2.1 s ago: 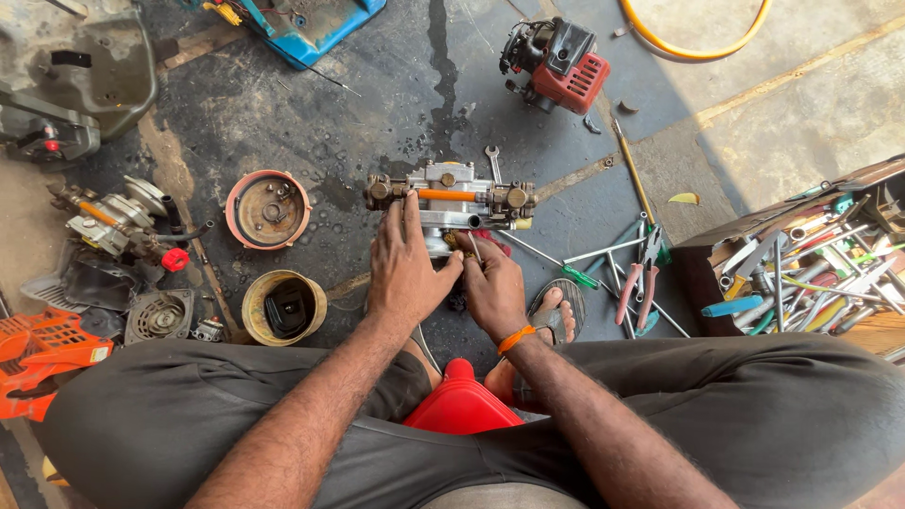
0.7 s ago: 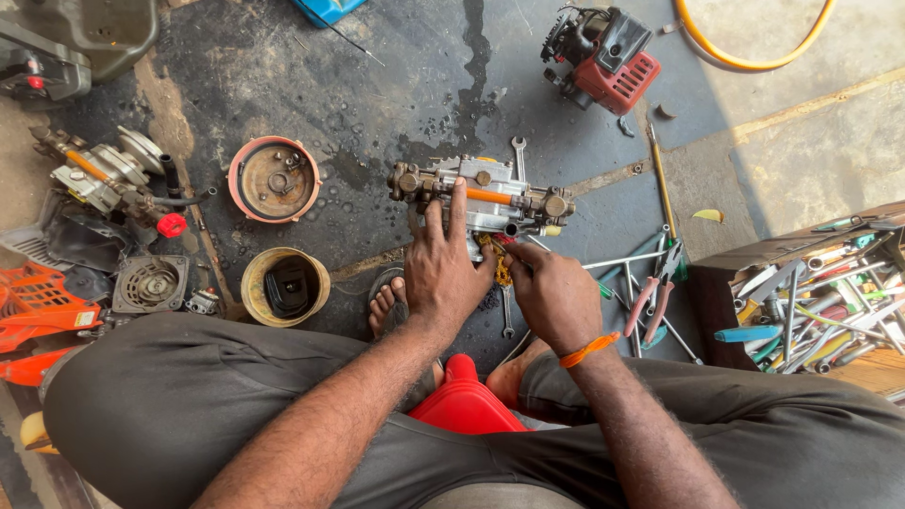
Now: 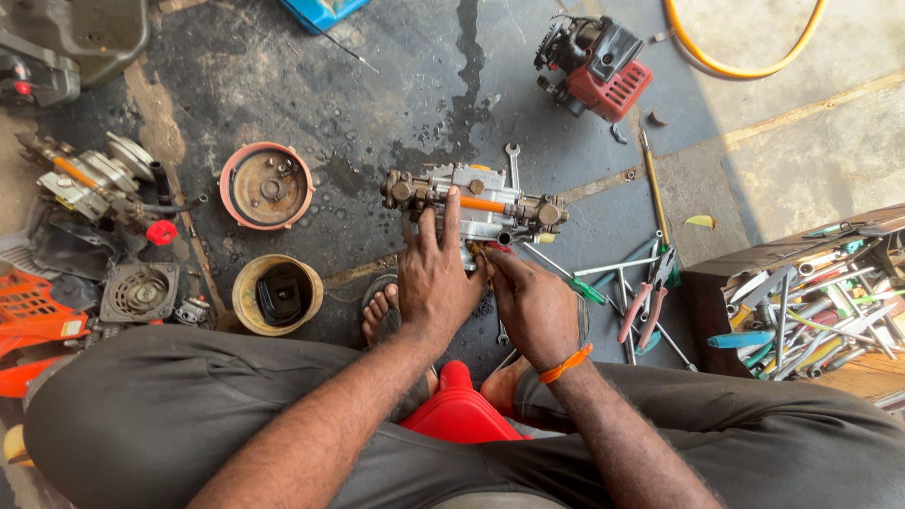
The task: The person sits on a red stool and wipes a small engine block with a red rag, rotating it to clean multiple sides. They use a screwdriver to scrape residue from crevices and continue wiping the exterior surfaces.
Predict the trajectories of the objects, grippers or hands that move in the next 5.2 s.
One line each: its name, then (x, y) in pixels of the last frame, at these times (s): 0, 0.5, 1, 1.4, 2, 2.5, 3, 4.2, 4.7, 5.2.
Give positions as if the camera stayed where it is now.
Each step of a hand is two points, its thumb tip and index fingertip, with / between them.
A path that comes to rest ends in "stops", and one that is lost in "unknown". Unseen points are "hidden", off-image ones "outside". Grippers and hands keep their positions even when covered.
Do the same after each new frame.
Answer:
red and yellow rag: (493, 254) (495, 264) (494, 265) (496, 268) (496, 277) (494, 277) (498, 251) (489, 261) (481, 251) (484, 259)
right hand: (490, 270)/(490, 251) (494, 273)/(488, 256) (490, 274)/(487, 254) (492, 270)/(487, 254) (491, 260)/(488, 247) (479, 262)/(481, 254) (491, 271)/(491, 256) (502, 267)/(510, 263) (484, 258)/(494, 263) (487, 261)/(492, 255)

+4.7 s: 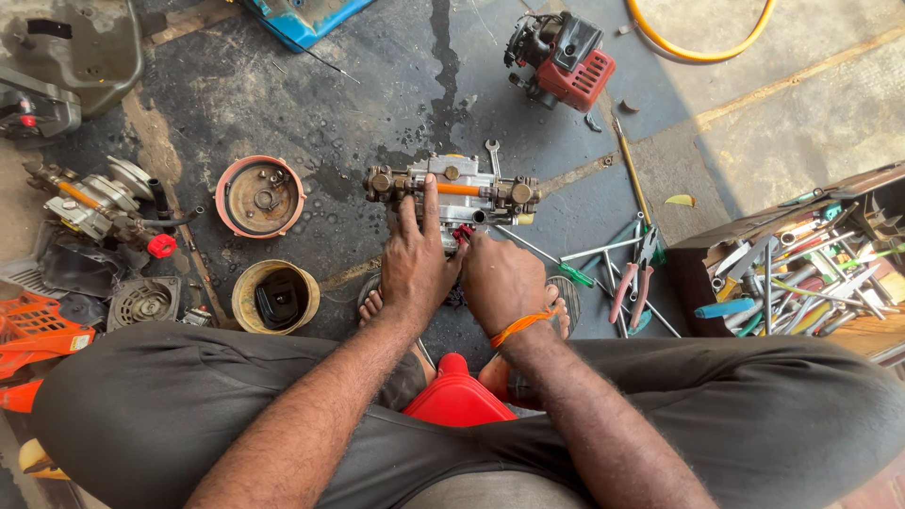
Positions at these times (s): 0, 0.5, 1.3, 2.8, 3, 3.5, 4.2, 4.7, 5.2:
red and yellow rag: (465, 240) (468, 248) (472, 255) (475, 259) (469, 279) (530, 264) (485, 243) (495, 283) (494, 261)
left hand: (465, 248)/(423, 179) (469, 252)/(424, 180) (462, 246)/(422, 175) (417, 172)/(398, 195) (414, 165)/(386, 158) (449, 173)/(399, 136) (445, 198)/(429, 159) (347, 145)/(348, 136) (486, 253)/(514, 262)
right hand: (468, 247)/(479, 252) (471, 248)/(476, 244) (486, 251)/(486, 237) (473, 272)/(478, 264) (476, 265)/(475, 276) (555, 226)/(535, 235) (504, 243)/(502, 203) (493, 230)/(484, 232) (495, 263)/(493, 252)

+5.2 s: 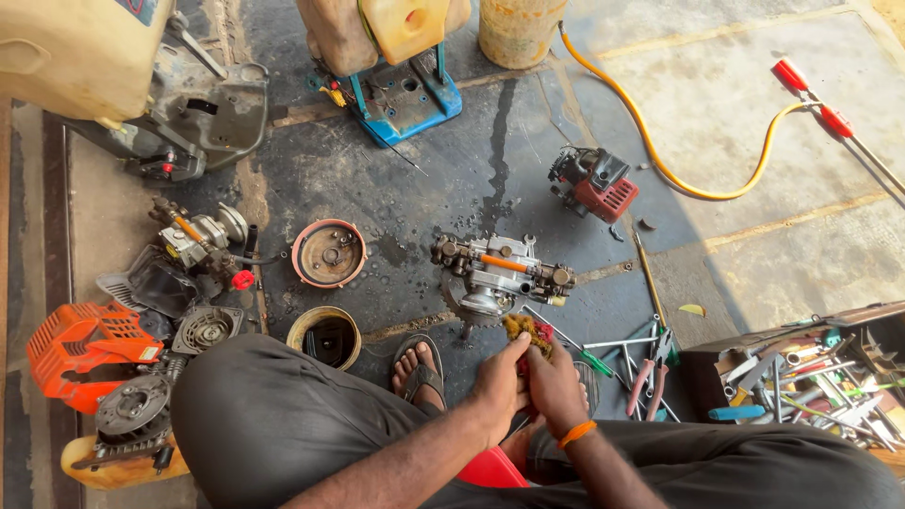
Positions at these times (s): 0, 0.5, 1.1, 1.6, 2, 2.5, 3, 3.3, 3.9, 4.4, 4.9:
silver metal pump block with orange tube: (498, 273) (498, 273) (499, 274) (502, 266) (502, 293) (503, 302) (493, 286) (479, 277) stops
red and yellow rag: (527, 339) (564, 321) (550, 330) (569, 299) (560, 311) (566, 311) (554, 297) (564, 304) (517, 284) (504, 267) (568, 280)
left hand: (523, 329)/(546, 342) (504, 329)/(474, 268) (492, 329)/(492, 264) (507, 322)/(505, 249) (513, 332)/(485, 254) (484, 340)/(480, 263) (490, 316)/(470, 267) (485, 298)/(468, 273) (488, 297)/(473, 269) (493, 294)/(473, 259) (494, 292)/(476, 271)
right hand: (528, 342)/(525, 333) (578, 263)/(561, 273) (565, 277)/(552, 276) (579, 248)/(563, 250) (559, 256)/(549, 274) (564, 264)/(553, 280) (561, 249)/(544, 268) (583, 270)/(567, 274) (516, 269)/(518, 259) (498, 245)/(497, 238) (581, 236)/(564, 238)

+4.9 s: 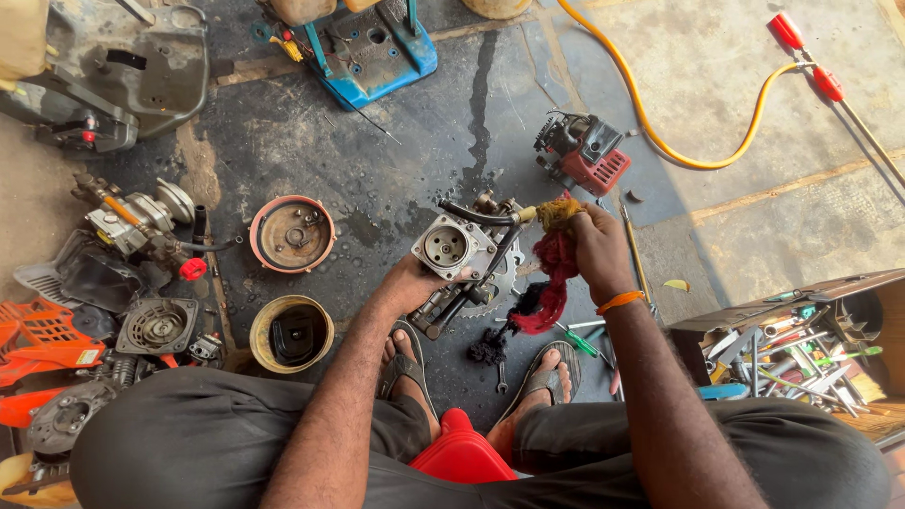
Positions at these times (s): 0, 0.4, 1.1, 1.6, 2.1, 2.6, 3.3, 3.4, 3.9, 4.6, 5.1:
silver metal pump block with orange tube: (461, 256) (457, 255) (455, 253) (449, 254) (455, 252) (444, 260) (434, 266) (434, 267) (444, 264) (461, 265) (465, 249)
red and yellow rag: (553, 259) (494, 264) (491, 266) (486, 268) (500, 269) (520, 270) (510, 256) (496, 253) (488, 247) (500, 276) (518, 232)
left hand: (475, 274)/(455, 250) (475, 272)/(454, 240) (471, 271)/(452, 238) (464, 268)/(444, 256) (470, 266)/(450, 246) (456, 276)/(437, 245) (439, 291)/(432, 271) (438, 294)/(428, 274) (450, 294)/(444, 264) (474, 280)/(448, 251) (481, 264)/(462, 233)
right hand: (568, 211)/(549, 213) (490, 252)/(502, 261) (495, 266)/(496, 267) (486, 288)/(494, 279) (488, 277)/(499, 263) (537, 252)/(531, 255) (505, 265)/(514, 254) (487, 267)/(491, 250) (492, 287)/(489, 256) (508, 301)/(509, 281) (486, 243)/(486, 217)

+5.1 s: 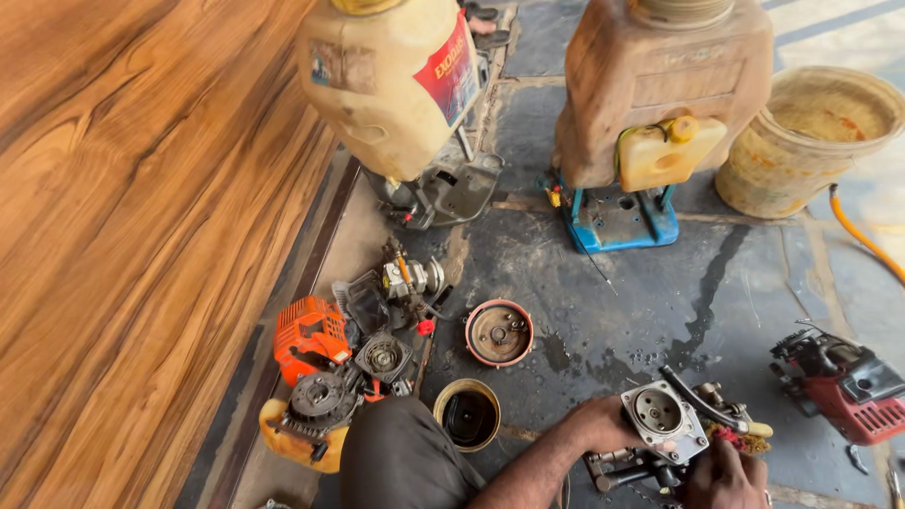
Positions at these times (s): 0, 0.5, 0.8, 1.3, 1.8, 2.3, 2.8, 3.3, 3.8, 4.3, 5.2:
red and yellow rag: (738, 444) (734, 443) (733, 452) (718, 456) (710, 481) (731, 458) (716, 461) (741, 440) (735, 441) (727, 456) (720, 472)
left hand: (688, 457)/(669, 413) (697, 460)/(674, 420) (700, 460)/(677, 420) (699, 459)/(670, 410) (679, 461)/(663, 419) (674, 462)/(658, 408) (700, 460)/(677, 414) (705, 451)/(681, 416) (704, 454)/(678, 407) (681, 463)/(654, 415) (676, 464)/(651, 417)
right hand: (692, 435)/(701, 409) (689, 474)/(717, 443) (688, 469)/(727, 456) (704, 472)/(721, 431) (736, 480)/(744, 481) (692, 474)/(717, 454) (703, 466)/(717, 427) (679, 430)/(717, 362) (686, 438)/(712, 396) (698, 489)/(701, 452) (720, 434)/(714, 422)

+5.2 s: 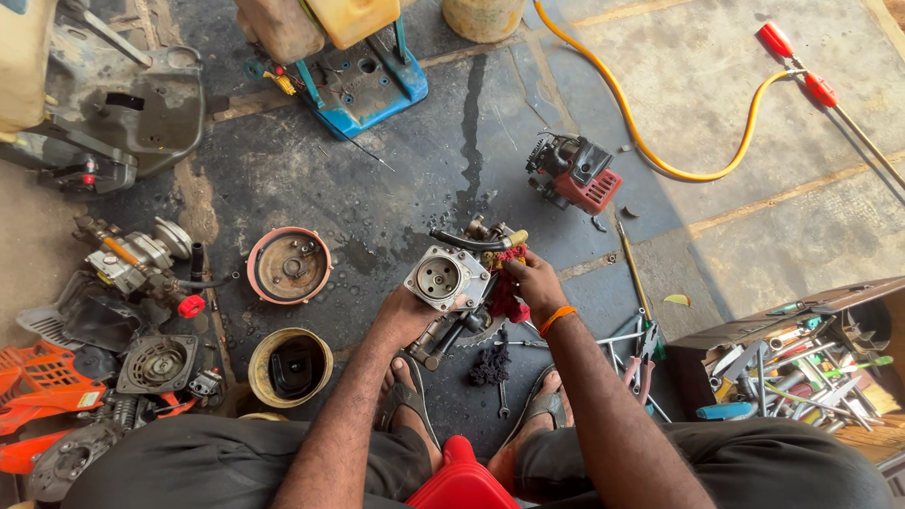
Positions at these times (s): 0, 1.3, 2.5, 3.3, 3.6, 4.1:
red and yellow rag: (509, 283) (547, 272) (515, 241) (507, 229) (557, 260) (528, 310)
right hand: (500, 253)/(494, 246) (552, 241)/(535, 232) (521, 200)/(527, 207) (507, 260)/(502, 241) (561, 247)/(574, 236) (538, 283)/(528, 280)

